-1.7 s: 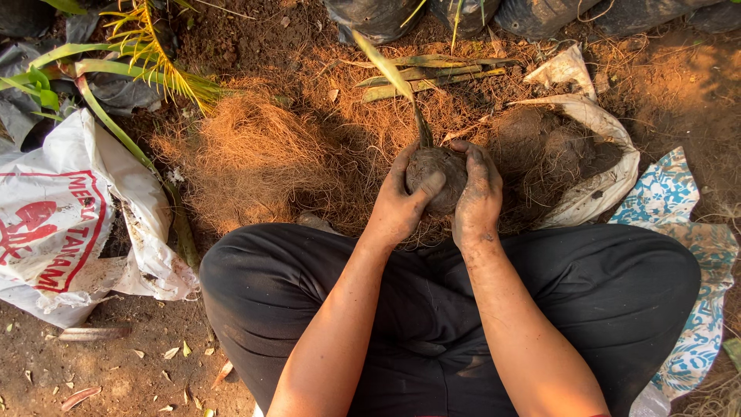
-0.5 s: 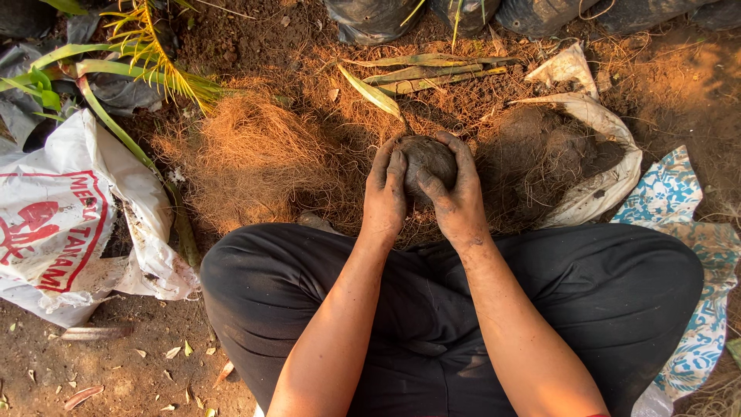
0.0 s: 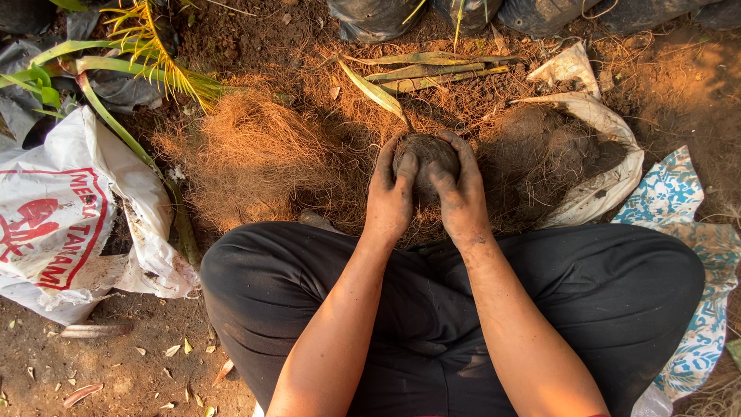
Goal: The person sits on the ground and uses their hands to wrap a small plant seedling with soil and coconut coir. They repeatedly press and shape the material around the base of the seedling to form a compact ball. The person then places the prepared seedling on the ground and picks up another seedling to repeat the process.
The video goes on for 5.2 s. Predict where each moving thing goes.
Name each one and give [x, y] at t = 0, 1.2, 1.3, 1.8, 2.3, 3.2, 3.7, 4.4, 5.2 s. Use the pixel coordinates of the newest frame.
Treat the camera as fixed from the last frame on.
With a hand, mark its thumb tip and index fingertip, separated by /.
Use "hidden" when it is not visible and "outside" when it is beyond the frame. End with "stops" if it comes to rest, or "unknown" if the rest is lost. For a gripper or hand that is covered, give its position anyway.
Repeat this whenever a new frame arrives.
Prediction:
seedling with round soil ball: [425, 166] [424, 175] [426, 175] [424, 172] [405, 166] [435, 163] [419, 163] [419, 165] [424, 169]
left hand: [410, 157]/[400, 138] [396, 152]/[402, 143] [400, 152]/[403, 141] [427, 161]/[401, 132] [360, 152]/[372, 144] [437, 170]/[404, 125] [405, 154]/[398, 135] [392, 150]/[395, 134] [378, 148]/[397, 132]
right hand: [435, 167]/[441, 135] [413, 181]/[433, 143] [419, 175]/[435, 144] [448, 157]/[443, 140] [396, 195]/[424, 139] [440, 181]/[448, 138] [413, 189]/[433, 140] [410, 185]/[434, 138] [420, 182]/[438, 141]

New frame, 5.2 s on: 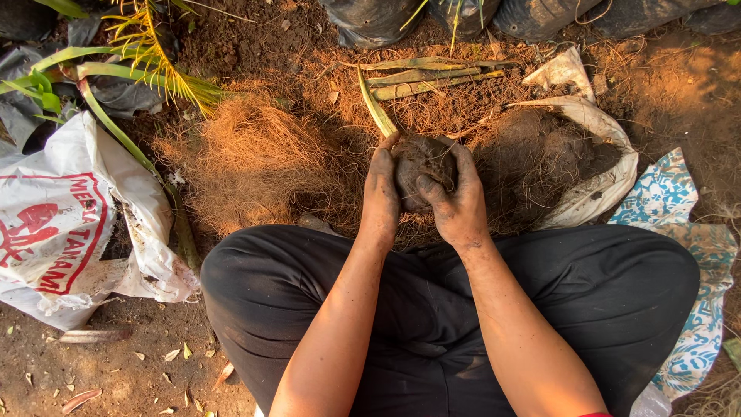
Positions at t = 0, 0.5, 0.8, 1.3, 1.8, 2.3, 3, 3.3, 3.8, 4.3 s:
seedling with round soil ball: [424, 170] [423, 177] [421, 177] [412, 178] [419, 180] [418, 177] [419, 174] [422, 176] [412, 180] [417, 180]
left hand: [378, 149]/[397, 134] [397, 152]/[408, 144] [387, 152]/[402, 143] [404, 165]/[397, 147] [406, 161]/[401, 151] [423, 165]/[402, 143] [390, 158]/[397, 146] [415, 158]/[409, 143] [405, 162]/[398, 151] [386, 155]/[401, 154]
right hand: [421, 184]/[437, 142] [435, 170]/[438, 148] [423, 176]/[434, 151] [427, 174]/[429, 151] [420, 183]/[428, 145] [419, 187]/[430, 146] [400, 200]/[424, 142] [409, 197]/[432, 146] [399, 216]/[421, 140] [398, 209]/[416, 146]

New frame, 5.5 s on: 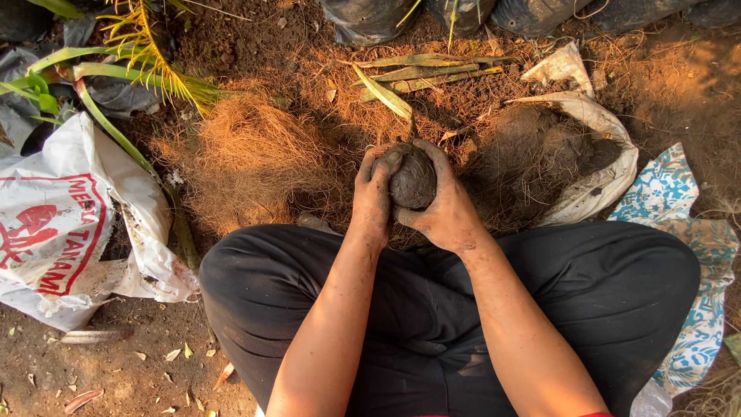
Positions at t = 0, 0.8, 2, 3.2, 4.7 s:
left hand: [395, 155]/[397, 148] [399, 156]/[398, 145] [376, 156]/[389, 147] [369, 152]/[397, 147] [402, 154]/[396, 137]
right hand: [397, 216]/[417, 144] [401, 212]/[420, 138] [394, 219]/[416, 144] [413, 206]/[416, 144] [405, 194]/[427, 138]

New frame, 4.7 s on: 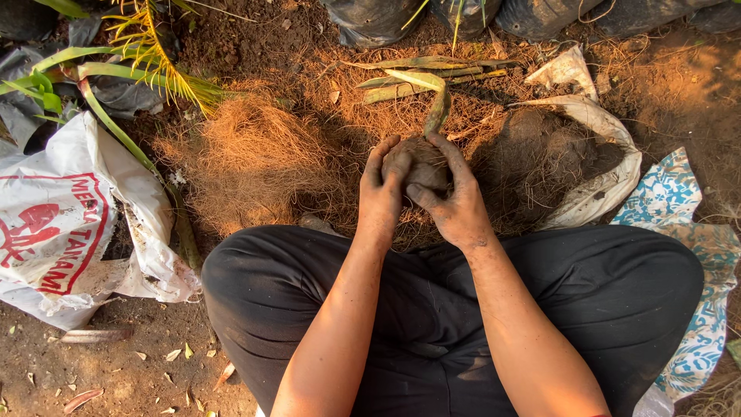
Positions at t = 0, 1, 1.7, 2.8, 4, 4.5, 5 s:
seedling with round soil ball: [419, 171] [436, 187] [429, 192] [435, 196] [437, 196] [440, 189] [436, 186]
left hand: [404, 154]/[398, 137] [441, 180]/[428, 153] [423, 173]/[428, 166] [435, 175]/[435, 170] [417, 165]/[430, 164] [426, 169]/[426, 158] [413, 175]/[414, 155]
right hand: [407, 194]/[429, 138] [463, 167]/[450, 160] [433, 170]/[439, 164] [447, 169]/[442, 167] [436, 178]/[443, 168] [465, 168]/[460, 154] [459, 164]/[452, 149]

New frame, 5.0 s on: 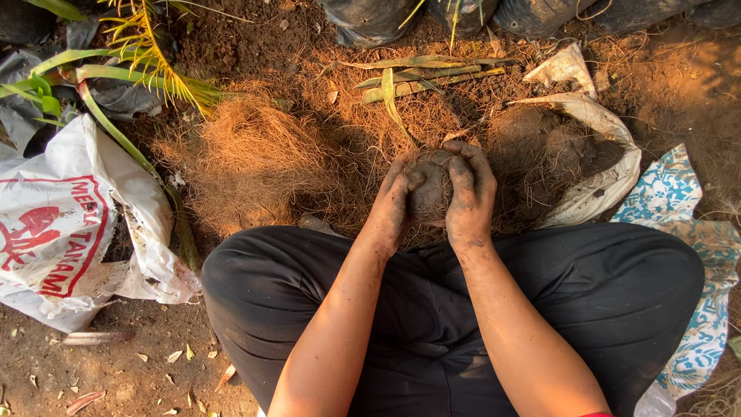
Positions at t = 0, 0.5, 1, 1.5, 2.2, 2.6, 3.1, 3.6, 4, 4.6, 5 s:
left hand: [410, 173]/[411, 154] [415, 172]/[413, 150] [416, 171]/[412, 151] [413, 165]/[413, 150] [440, 180]/[418, 150] [412, 157]/[409, 150] [422, 171]/[422, 157] [412, 165]/[423, 157] [421, 169]/[429, 172] [413, 166]/[413, 154] [431, 172]/[416, 157]
right hand: [455, 162]/[448, 147] [456, 161]/[449, 148] [449, 162]/[442, 150] [444, 165]/[439, 152] [459, 160]/[450, 148] [445, 164]/[446, 145] [433, 169]/[437, 169] [449, 161]/[441, 165] [440, 167]/[440, 173] [437, 163]/[438, 158] [454, 162]/[450, 158]

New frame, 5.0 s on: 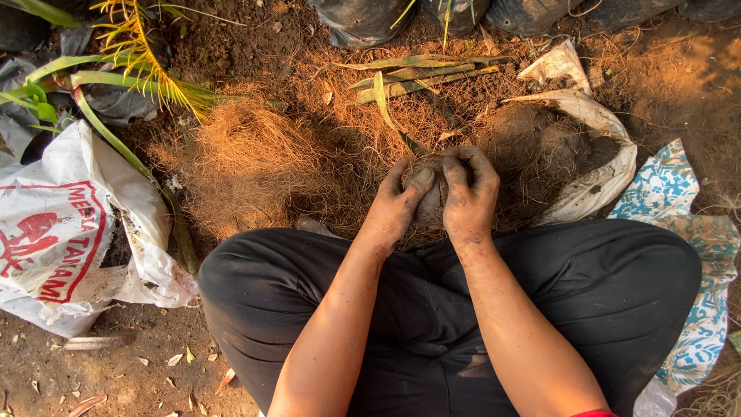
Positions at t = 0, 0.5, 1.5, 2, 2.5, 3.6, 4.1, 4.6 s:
seedling with round soil ball: [432, 191] [427, 187] [418, 173] [412, 175] [415, 178] stops
left hand: [427, 172]/[412, 157] [409, 164]/[413, 150] [406, 158]/[393, 145] [396, 158]/[380, 154] [399, 160]/[382, 154] [409, 167]/[389, 151] stops
right hand: [450, 162]/[445, 157] [420, 169]/[428, 154] [418, 173]/[434, 135] [409, 181]/[425, 138] [408, 189]/[426, 141] [431, 175]/[431, 147] [426, 172]/[428, 148] [421, 169]/[426, 148]

